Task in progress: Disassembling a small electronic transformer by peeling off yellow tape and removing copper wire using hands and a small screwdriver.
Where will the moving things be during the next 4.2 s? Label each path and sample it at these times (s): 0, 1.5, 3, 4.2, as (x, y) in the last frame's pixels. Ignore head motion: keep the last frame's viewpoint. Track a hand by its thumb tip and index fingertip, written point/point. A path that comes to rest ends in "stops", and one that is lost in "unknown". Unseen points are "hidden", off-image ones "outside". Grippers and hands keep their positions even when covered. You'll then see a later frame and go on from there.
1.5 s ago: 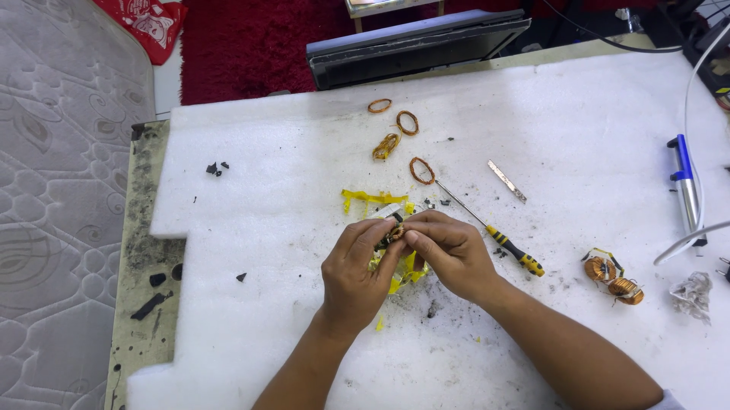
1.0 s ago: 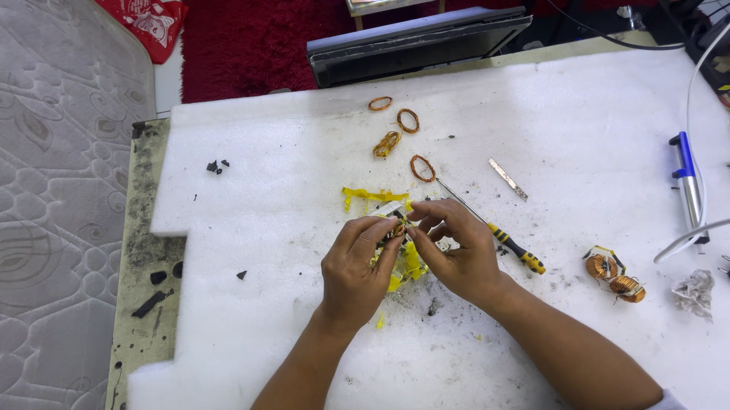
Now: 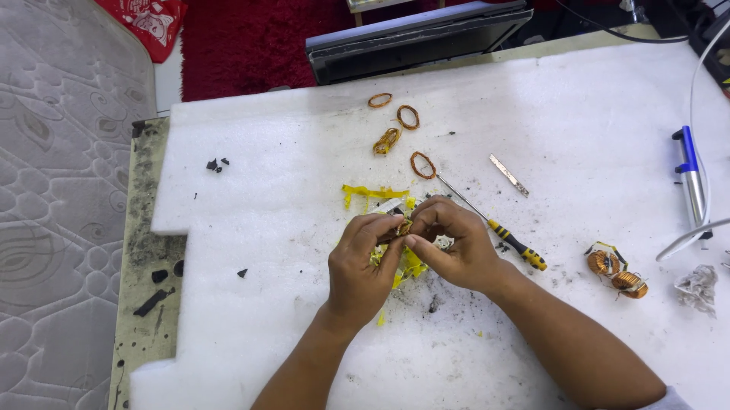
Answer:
small copper-wound toroid coil: (403, 227) (330, 210) stops
large copper toroid inductor with black and white divider: (605, 260) (603, 255) (397, 219) (392, 217)
large copper toroid inductor with protruding leads: (630, 285) hidden (449, 224) (442, 205)
left hand: (403, 235)/(399, 216) (339, 214)/(329, 198) (392, 230)/(392, 209) (384, 230)/(387, 208)
right hand: (407, 240)/(412, 234) (587, 245)/(585, 237) (444, 219)/(429, 183) (449, 217)/(420, 188)

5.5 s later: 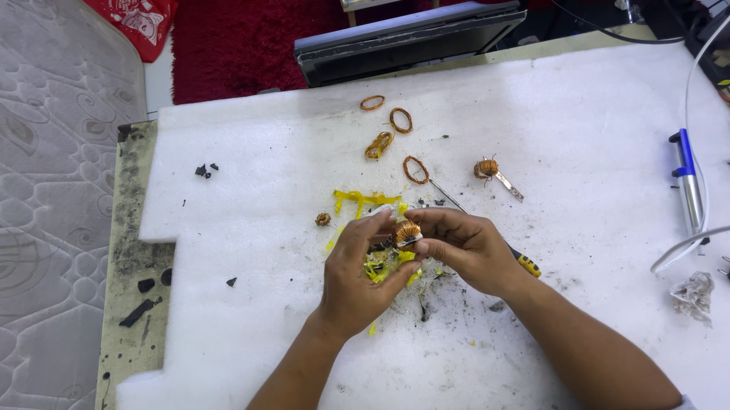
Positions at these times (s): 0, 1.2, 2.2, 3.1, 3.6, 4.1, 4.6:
left hand: (416, 261)/(390, 211) (403, 248)/(393, 214) (400, 251)/(396, 219) (395, 252)/(392, 215) (400, 258)/(399, 218) (402, 256)/(402, 228) (396, 249)/(398, 218)
right hand: (419, 246)/(408, 215) (411, 248)/(411, 249) (414, 245)/(407, 227) (411, 247)/(409, 220) (410, 256)/(409, 223) (411, 258)/(407, 227) (422, 237)/(405, 223)

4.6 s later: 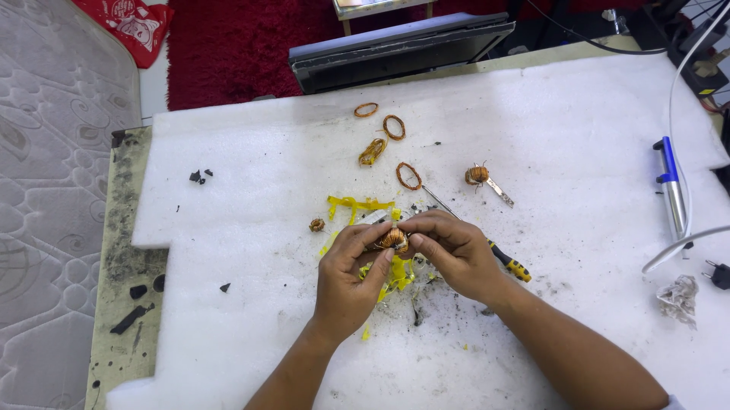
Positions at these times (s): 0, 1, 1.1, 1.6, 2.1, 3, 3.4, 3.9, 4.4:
large copper toroid inductor with black and white divider: (395, 240) (341, 216) (336, 214) (295, 221) (297, 232) (299, 236) (296, 238) (297, 235) (292, 230)
large copper toroid inductor with protruding leads: (476, 175) (475, 177) (469, 176) (443, 172) stops
yellow and black screwdriver: (493, 247) (493, 247) (493, 247) (448, 235) (345, 284) (327, 286) (326, 284) (327, 290) (328, 273)
left hand: (389, 252)/(391, 222) (333, 224)/(341, 207) (328, 221)/(333, 208) (274, 211)/(307, 210) (285, 215)/(306, 214) (284, 210)/(307, 224) (282, 211)/(306, 227) (280, 213)/(309, 225) (261, 212)/(298, 213)
right hand: (415, 241)/(397, 227) (482, 180)/(486, 174) (469, 195)/(474, 194) (457, 238)/(459, 229) (403, 270)/(374, 254) (401, 282)/(373, 268) (403, 282)/(374, 266) (392, 302)/(368, 276) (397, 262)/(376, 248)

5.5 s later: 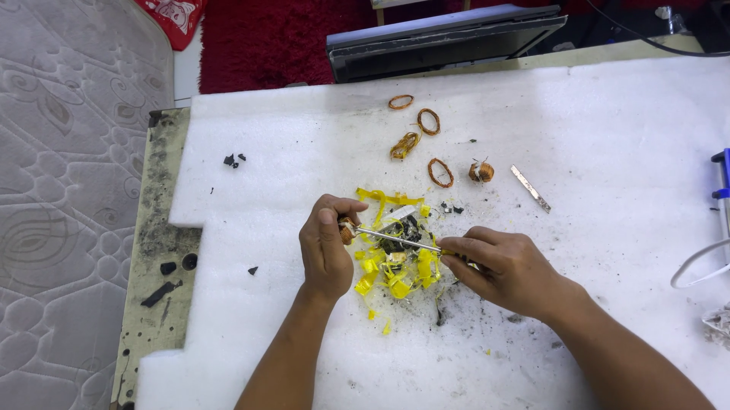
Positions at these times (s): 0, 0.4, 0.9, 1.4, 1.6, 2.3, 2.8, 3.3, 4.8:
large copper toroid inductor with black and white divider: (346, 230) (339, 231) (347, 222) (348, 212) (351, 208) (356, 212) (377, 213) (414, 238) (422, 236)
yellow and black screwdriver: (440, 251) (431, 270) (427, 262) (437, 257) (439, 251) (451, 228) (459, 235) (446, 259) (473, 240)
left hand: (317, 209)/(364, 210) (312, 230)/(349, 191) (335, 216)/(336, 182) (343, 210)/(339, 179) (352, 211)/(342, 182) (368, 221)/(363, 197) (383, 229)/(380, 189) (422, 258)/(422, 220) (420, 253)/(428, 215)
right hand: (447, 259)/(436, 246) (435, 275)/(421, 262) (439, 269)/(419, 259) (441, 263)/(429, 245) (445, 259)/(434, 240) (457, 235)/(443, 218) (450, 238)/(448, 228) (446, 261)/(422, 235) (478, 240)/(449, 230)

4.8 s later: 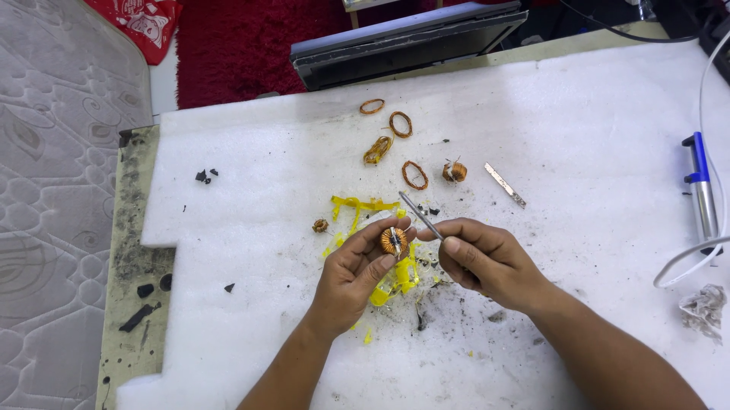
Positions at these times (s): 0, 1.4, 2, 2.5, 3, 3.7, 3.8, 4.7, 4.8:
large copper toroid inductor with black and white divider: (394, 241) (342, 225) (380, 247) (409, 260) (411, 265) (416, 264) (417, 263) (358, 225) (359, 225)
yellow and black screwdriver: (445, 241) (426, 251) (437, 261) (444, 266) (447, 263) (452, 261) (450, 261) (418, 254) (419, 252)
left hand: (392, 258)/(399, 219) (322, 224)/(356, 212) (361, 238)/(397, 242) (408, 273)/(409, 253) (414, 277)/(411, 240) (406, 270)/(408, 252) (405, 268)/(408, 253) (340, 223)/(346, 224) (344, 222)/(348, 220)
right hand: (450, 242)/(420, 234) (432, 253)/(409, 230) (431, 266)/(414, 229) (412, 278)/(406, 241) (413, 281)/(417, 255) (413, 281)/(425, 262) (411, 280)/(425, 262) (424, 259)/(399, 229) (424, 257)/(403, 228)

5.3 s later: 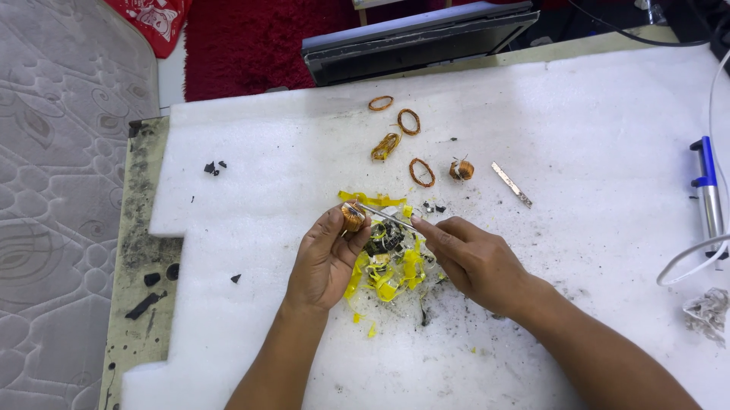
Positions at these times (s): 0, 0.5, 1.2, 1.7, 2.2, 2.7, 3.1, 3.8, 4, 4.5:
yellow and black screwdriver: (423, 235) (421, 236) (429, 250) (426, 250) (428, 241) (432, 246) (426, 249) (427, 258) (432, 262) (422, 261)
left hand: (336, 214)/(351, 204) (323, 207)/(344, 199) (333, 212)/(359, 212) (340, 212)/(356, 209) (351, 223)/(363, 203) (354, 225)/(363, 202) (335, 212)/(349, 204) (339, 216)/(357, 201) (329, 214)/(349, 196) (353, 222)/(366, 202)
right hand: (436, 244)/(413, 217) (437, 243)/(412, 226) (432, 255)/(411, 234) (428, 257)/(410, 230) (435, 251)/(416, 226) (436, 252)/(417, 229) (436, 258)/(411, 234) (431, 267)/(404, 236) (437, 273)/(408, 224) (432, 272)/(403, 240)

